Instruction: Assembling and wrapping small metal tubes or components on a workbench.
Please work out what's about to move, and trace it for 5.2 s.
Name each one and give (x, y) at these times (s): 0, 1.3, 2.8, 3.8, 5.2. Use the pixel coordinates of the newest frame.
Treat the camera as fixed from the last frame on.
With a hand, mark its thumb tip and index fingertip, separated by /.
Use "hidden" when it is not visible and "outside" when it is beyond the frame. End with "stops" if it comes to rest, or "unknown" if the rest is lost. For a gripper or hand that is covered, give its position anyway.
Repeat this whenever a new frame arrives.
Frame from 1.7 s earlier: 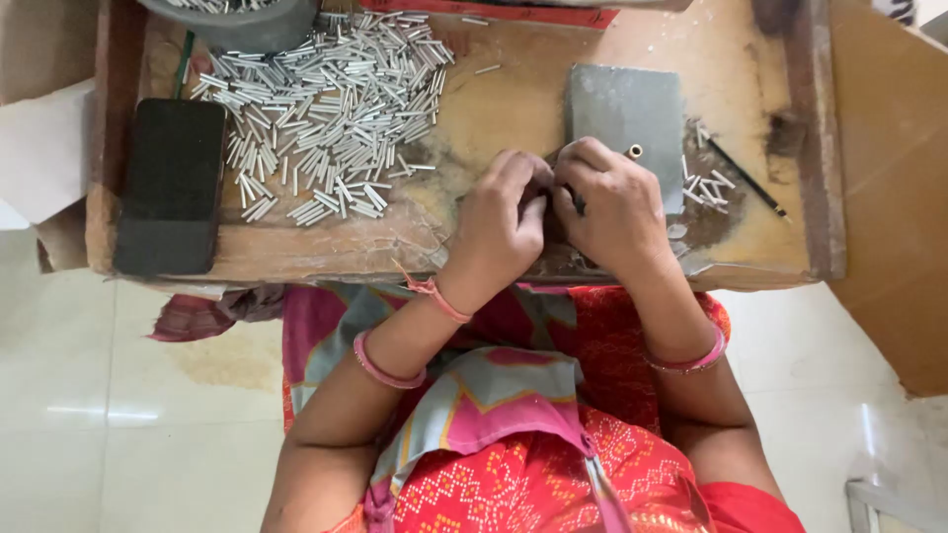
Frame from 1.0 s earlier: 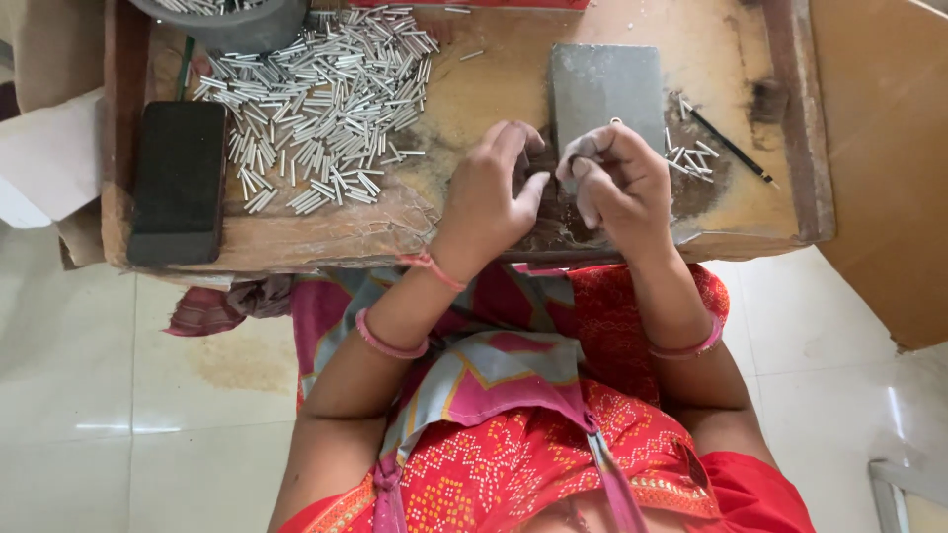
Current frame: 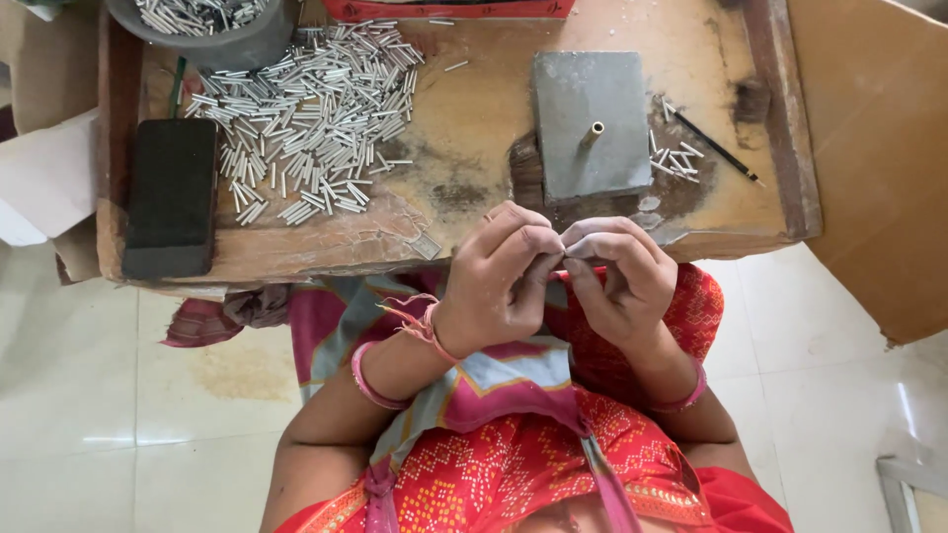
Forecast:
left hand: (549, 255)/(553, 247) (496, 264)/(492, 263) (541, 262)/(545, 240) (549, 255)/(538, 251) (549, 258)/(540, 257)
right hand: (569, 255)/(579, 241) (509, 266)/(505, 256) (568, 259)/(557, 234) (577, 251)/(573, 245) (562, 257)/(568, 246)

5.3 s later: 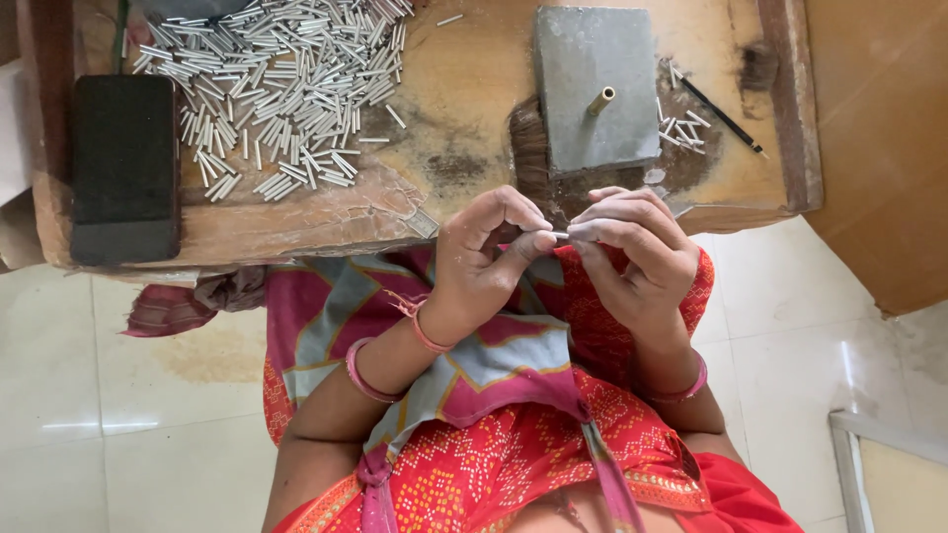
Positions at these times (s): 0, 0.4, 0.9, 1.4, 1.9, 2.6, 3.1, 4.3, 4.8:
small silver tube: (561, 235) (571, 239) (645, 138) hidden hidden hidden hidden hidden hidden
left hand: (554, 238)/(542, 235) (557, 239)/(544, 242) (577, 203)/(538, 116) (504, 45)/(539, 40) (505, 129)/(510, 114) (549, 190)/(564, 143) (546, 195)/(539, 191) (539, 204)/(557, 188) (561, 238)/(573, 211)
right hand: (569, 237)/(579, 229) (576, 239)/(583, 234) (654, 144)/(663, 146) (570, 114)/(570, 107) (531, 136)/(528, 117) (580, 181)/(576, 174) (548, 216)/(558, 185) (577, 200)/(573, 196) (596, 215)/(592, 210)

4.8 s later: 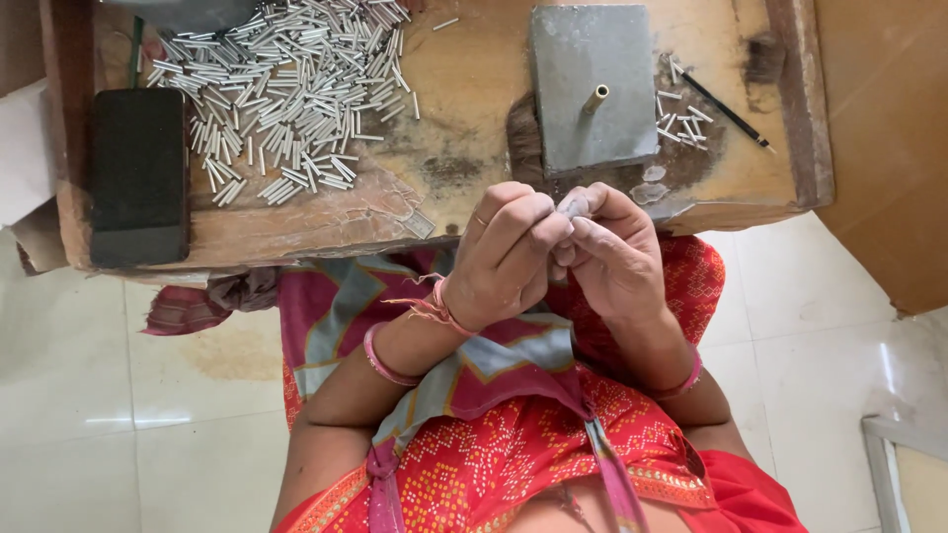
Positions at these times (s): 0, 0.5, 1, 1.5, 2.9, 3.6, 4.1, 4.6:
small silver tube: hidden (568, 229) (572, 238) (573, 234) (597, 243) (659, 133) hidden hidden
left hand: (557, 241)/(565, 215) (556, 245)/(563, 234) (565, 244)/(552, 242) (564, 244)/(553, 232) (590, 248)/(573, 244) (585, 205)/(530, 92) (498, 61)/(533, 50) (501, 137)/(505, 123)
right hand: (593, 218)/(588, 213) (608, 241)/(600, 241) (599, 242)/(595, 234) (583, 239)/(603, 187) (599, 243)/(609, 240) (662, 136)/(679, 125) (563, 142)/(561, 137) (532, 148)/(533, 133)

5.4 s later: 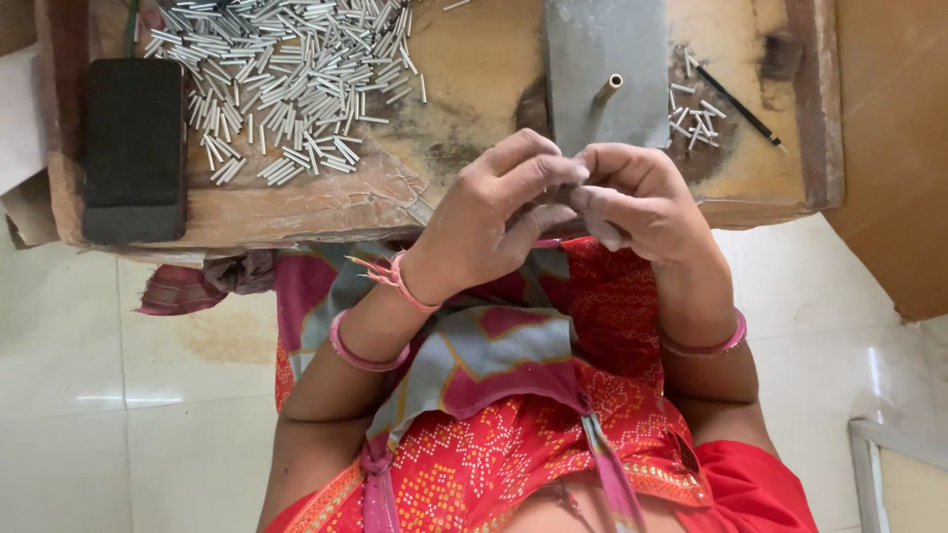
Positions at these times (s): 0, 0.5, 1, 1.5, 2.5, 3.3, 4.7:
small silver tube: (373, 120) (373, 120) hidden hidden (588, 251) (600, 251) (621, 264)
left hand: (560, 208)/(565, 172) (571, 204)/(561, 212) (377, 131)/(387, 116) (537, 193)/(552, 184) (593, 271)/(599, 263) (586, 249)/(577, 243) (613, 264)/(600, 257)
right hand: (586, 188)/(578, 187) (583, 219)/(596, 203) (572, 217)/(577, 211) (587, 208)/(590, 206) (613, 263)/(615, 251) (619, 248)/(617, 243) (621, 258)/(634, 251)

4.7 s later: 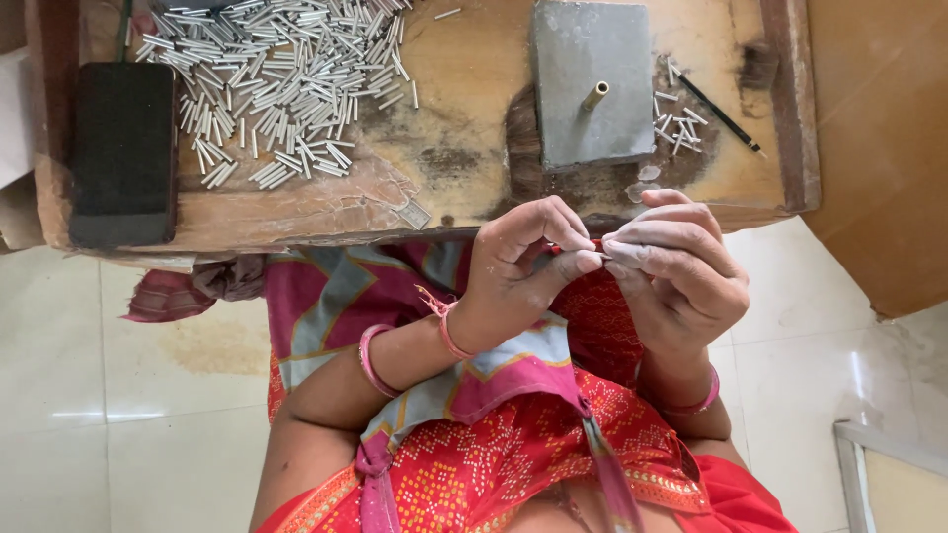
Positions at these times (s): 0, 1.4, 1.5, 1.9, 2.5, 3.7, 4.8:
left hand: (595, 263)/(582, 257) (499, 68)/(540, 58) (488, 76)/(521, 70) (509, 158)/(514, 135) (536, 203)/(552, 161) (394, 122)/(407, 91) (557, 255)/(576, 238)
right hand: (602, 257)/(614, 249) (543, 163)/(536, 149) (530, 164)/(527, 146) (534, 160)/(535, 143) (566, 188)/(563, 184) (580, 216)/(584, 208) (596, 233)/(580, 232)

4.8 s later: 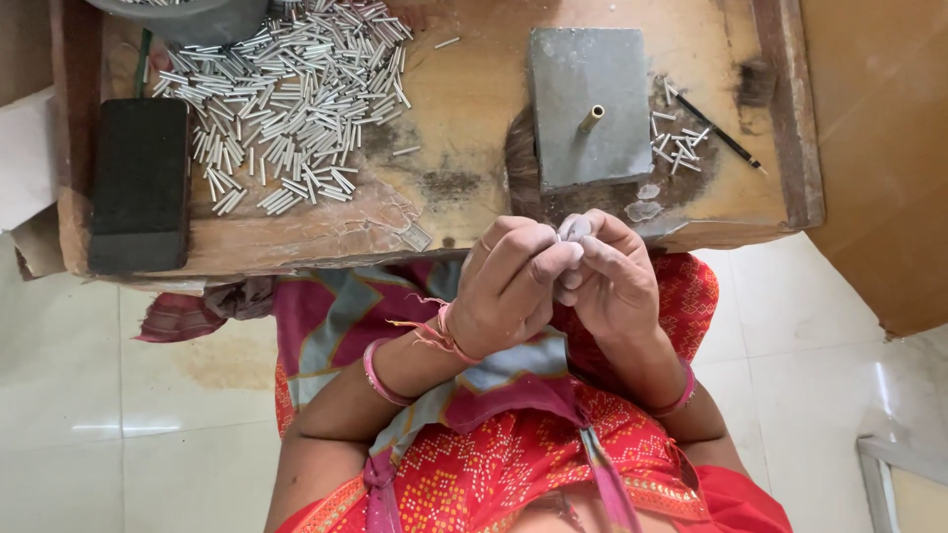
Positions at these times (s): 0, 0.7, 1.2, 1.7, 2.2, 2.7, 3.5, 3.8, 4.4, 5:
small silver tube: hidden (573, 268) (577, 259) (574, 258) (579, 259) (589, 271) (588, 282) (590, 273) (588, 253) (589, 256)
left hand: (555, 261)/(571, 244) (577, 301)/(583, 288) (568, 268)/(556, 261) (569, 266)/(555, 259) (570, 264)/(554, 257) (576, 271)/(566, 271) (580, 281)/(564, 279) (576, 267)/(563, 278) (584, 255)/(570, 255) (583, 250)/(563, 261)
right hand: (595, 238)/(580, 238) (602, 289)/(604, 278) (611, 270)/(606, 263) (591, 265)/(591, 261) (597, 262)/(597, 251) (594, 266)/(601, 262) (593, 279)/(602, 277) (598, 272)/(603, 267) (593, 259)/(595, 249) (592, 258)/(600, 254)

